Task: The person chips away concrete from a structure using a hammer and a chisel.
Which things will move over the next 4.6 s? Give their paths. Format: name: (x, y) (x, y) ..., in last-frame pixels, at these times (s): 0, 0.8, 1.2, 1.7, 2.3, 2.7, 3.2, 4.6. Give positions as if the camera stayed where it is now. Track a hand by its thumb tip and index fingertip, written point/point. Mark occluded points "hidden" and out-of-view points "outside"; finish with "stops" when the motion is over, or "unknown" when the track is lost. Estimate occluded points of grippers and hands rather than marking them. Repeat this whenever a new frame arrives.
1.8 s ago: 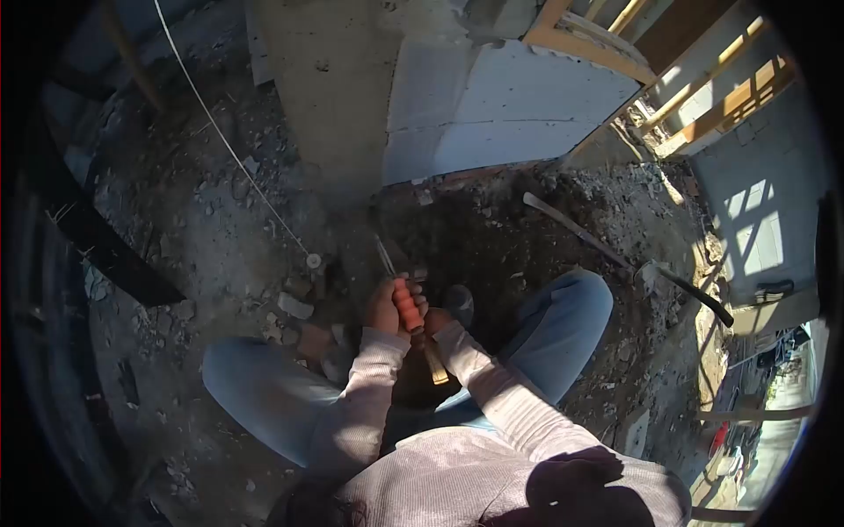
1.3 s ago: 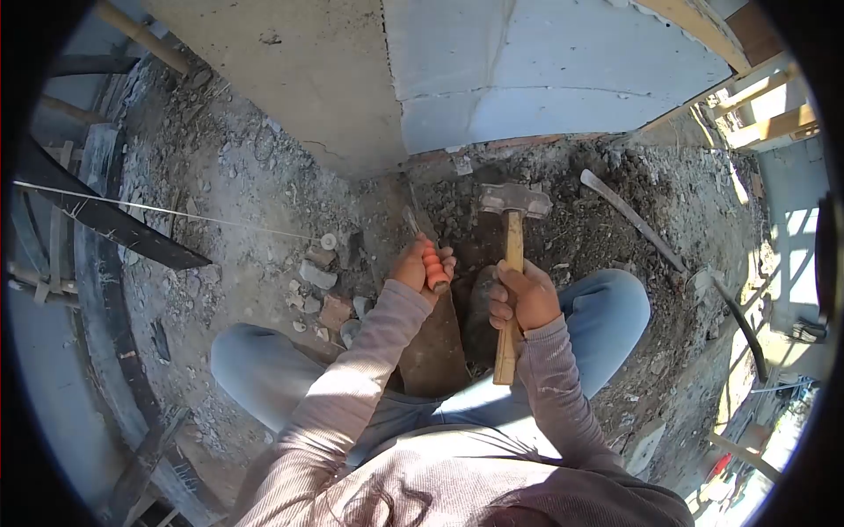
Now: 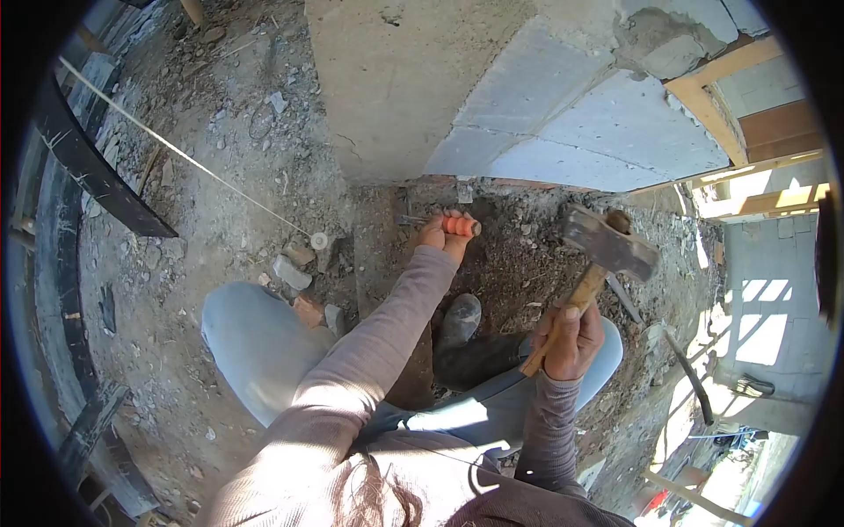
chisel with orange grip: (446, 224) (440, 213) (432, 212) (436, 215) (429, 215) (428, 214) (426, 213) (421, 205)
hammer with wooden handle: (593, 277) (577, 246) (524, 252) (522, 253) (563, 253) (490, 255) (519, 248) (538, 241)
left hand: (433, 212)/(443, 213) (429, 204)/(435, 204) (421, 200)/(427, 200) (422, 206)/(428, 207) (414, 203)/(418, 206) (409, 201)/(414, 207) (408, 204)/(414, 208) (400, 198)/(408, 200)
right hand: (570, 301)/(554, 303) (566, 262)/(552, 275) (521, 261)/(513, 279) (520, 268)/(510, 286) (554, 272)/(535, 286) (485, 275)/(484, 286) (495, 268)/(490, 279) (498, 270)/(490, 279)

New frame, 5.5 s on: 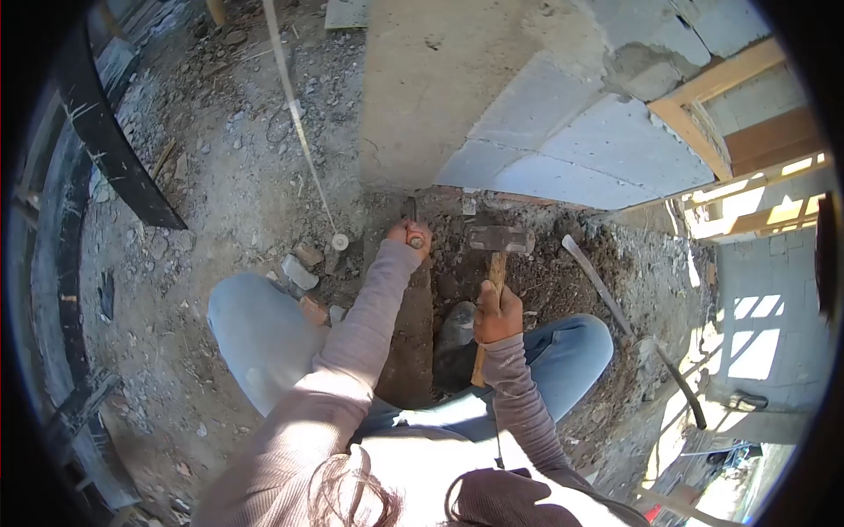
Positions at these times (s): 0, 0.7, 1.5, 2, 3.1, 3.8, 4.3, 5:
chisel with orange grip: (413, 233) (406, 226) (398, 205) hidden (408, 208) (407, 199) (424, 201) (430, 264)
hammer with wooden handle: (497, 270) (504, 277) (476, 216) (457, 219) (414, 243) (437, 250) (477, 297) (489, 302)
left hand: (408, 219)/(411, 224) (408, 214)/(419, 217) (391, 194)/(398, 194) (379, 193)/(391, 191) (411, 198)/(419, 206) (406, 207)/(411, 210) (430, 208)/(419, 196) (448, 281)/(443, 269)
right hand: (487, 281)/(483, 297) (496, 284)/(488, 302) (474, 239)/(485, 239) (460, 242)/(475, 244) (434, 276)/(438, 268) (440, 276)/(447, 279) (471, 316)/(470, 321) (484, 308)/(477, 329)

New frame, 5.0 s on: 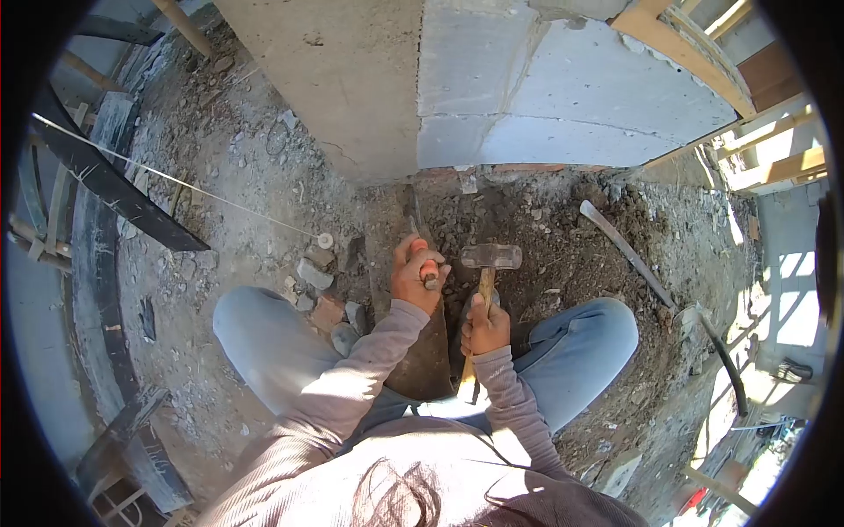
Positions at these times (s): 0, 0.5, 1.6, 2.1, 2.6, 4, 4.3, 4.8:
chisel with orange grip: (421, 253) (445, 260) (445, 248) (434, 202) (430, 190) (422, 196) (412, 195) (411, 232)
hammer with wooden handle: (485, 287) (484, 288) (491, 285) (486, 272) (575, 217) (506, 249) (510, 238) (489, 242)
left hand: (443, 269)/(434, 257) (460, 270)/(457, 263) (444, 236)/(448, 240) (424, 191)/(430, 193) (418, 184)/(426, 181) (401, 191)/(410, 189) (393, 191)/(399, 189) (403, 226)/(408, 228)
right hand: (479, 295)/(475, 318) (478, 295)/(474, 317) (487, 289)/(479, 311) (483, 282)/(476, 305) (547, 225)/(525, 234) (476, 254)/(472, 255) (479, 257)/(469, 269) (480, 256)/(473, 276)

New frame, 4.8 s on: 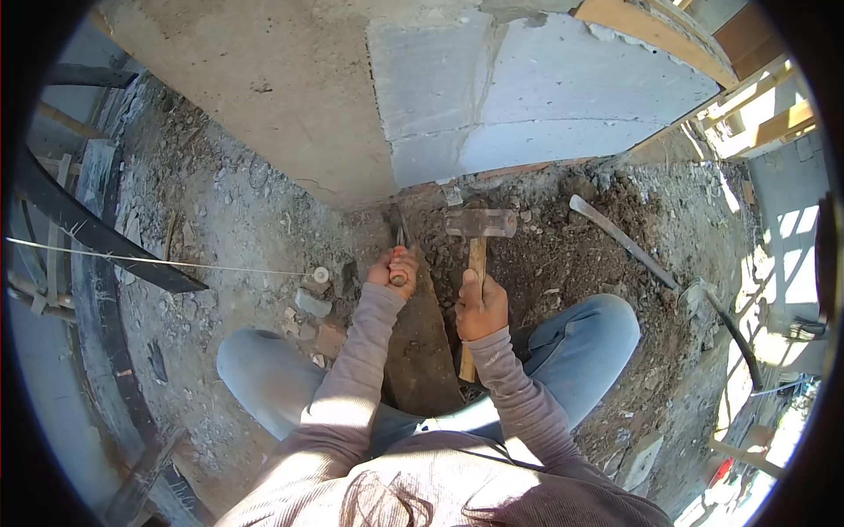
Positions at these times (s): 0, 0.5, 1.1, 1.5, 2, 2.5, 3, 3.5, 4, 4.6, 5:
chisel with orange grip: (400, 253) (406, 250) (406, 229) (395, 219) (410, 225) (412, 219) (422, 227) (424, 212) (422, 204) (426, 210) (421, 211)
hammer with wooden handle: (477, 258) (480, 258) (468, 254) (434, 266) (446, 252) (451, 251) (515, 248) (600, 197) (584, 209) (501, 224) (543, 227)
left hand: (391, 248)/(396, 250) (399, 233)/(401, 243) (385, 221)/(391, 226) (377, 213)/(382, 217) (388, 213)/(395, 218) (395, 205)/(401, 211) (398, 211)/(405, 218) (415, 206)/(414, 206) (409, 200)/(410, 197) (419, 207)/(423, 206) (409, 205)/(407, 207)
right hand: (469, 274)/(465, 294) (476, 269)/(470, 293) (462, 277)/(458, 299) (437, 276)/(445, 296) (456, 271)/(462, 287) (459, 268)/(462, 285) (517, 268)/(507, 289) (602, 219)/(566, 241) (569, 226)/(538, 244) (506, 236)/(496, 257) (517, 243)/(502, 249)

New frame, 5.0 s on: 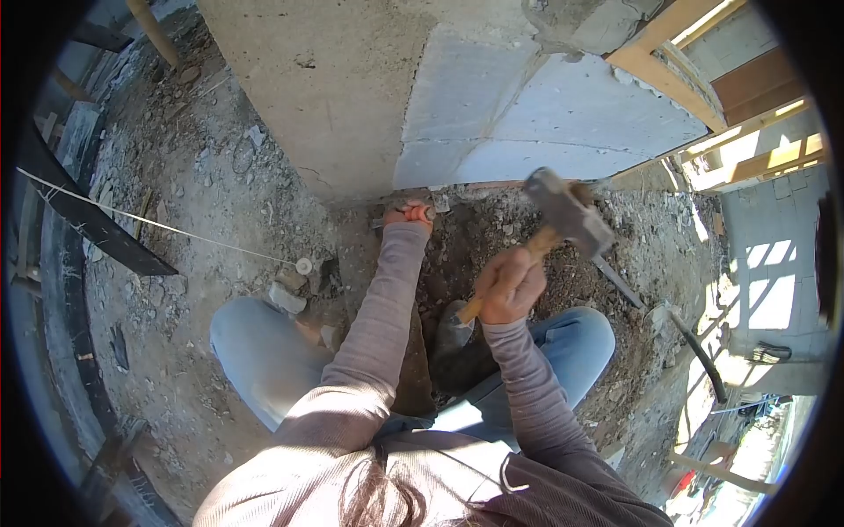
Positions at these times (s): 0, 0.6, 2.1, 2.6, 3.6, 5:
chisel with orange grip: (410, 215) (381, 237) (382, 224) (384, 225) (393, 241) (412, 274)
hammer with wooden handle: (543, 241) (424, 262) (404, 267) (409, 262) (407, 278) (492, 298)
left hand: (398, 207)/(397, 209) (374, 219)/(373, 230) (378, 212)/(385, 211) (381, 218)/(393, 213) (391, 228)/(399, 234) (413, 259)/(420, 263)
right hand: (520, 254)/(501, 259) (430, 285)/(438, 284) (414, 297)/(422, 286) (405, 297)/(414, 293) (413, 309)/(415, 314) (490, 307)/(479, 332)

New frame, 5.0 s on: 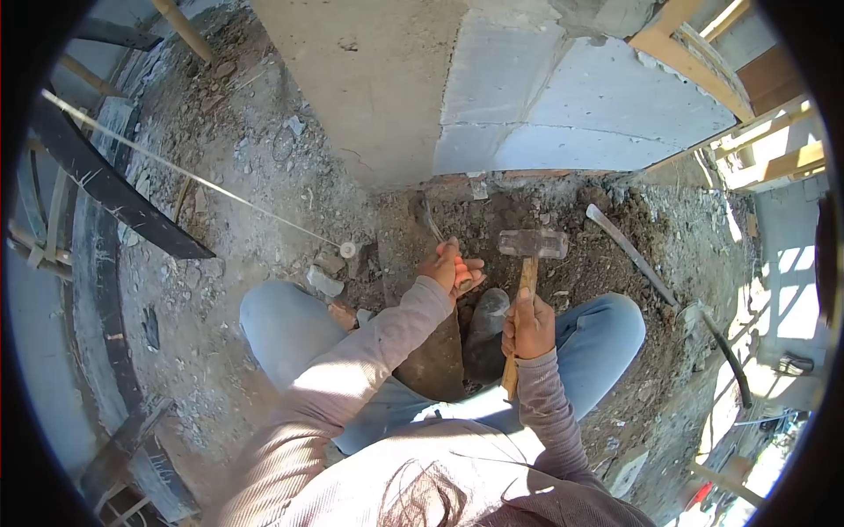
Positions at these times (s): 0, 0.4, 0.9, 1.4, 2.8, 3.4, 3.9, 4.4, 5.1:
chisel with orange grip: (450, 256) (443, 246) (444, 209) (439, 204) (437, 209) (436, 207) (444, 199) (447, 205) (439, 216)
hammer with wooden handle: (527, 279) (506, 287) (533, 259) (482, 220) (493, 234) (547, 221) (561, 204) (580, 209) (479, 240)
left hand: (451, 241)/(458, 246) (434, 227)/(444, 230) (421, 206)/(435, 202) (413, 202)/(429, 197) (421, 207)/(432, 204) (414, 204)/(429, 198) (428, 199)/(438, 190) (432, 200)/(433, 197) (421, 207)/(432, 202)
right hand: (526, 288)/(514, 313) (507, 301)/(498, 325) (529, 285)/(520, 310) (480, 240)/(489, 262) (499, 265)/(497, 280) (509, 254)/(509, 271) (529, 233)/(520, 254) (531, 232)/(519, 255) (481, 257)/(484, 271)

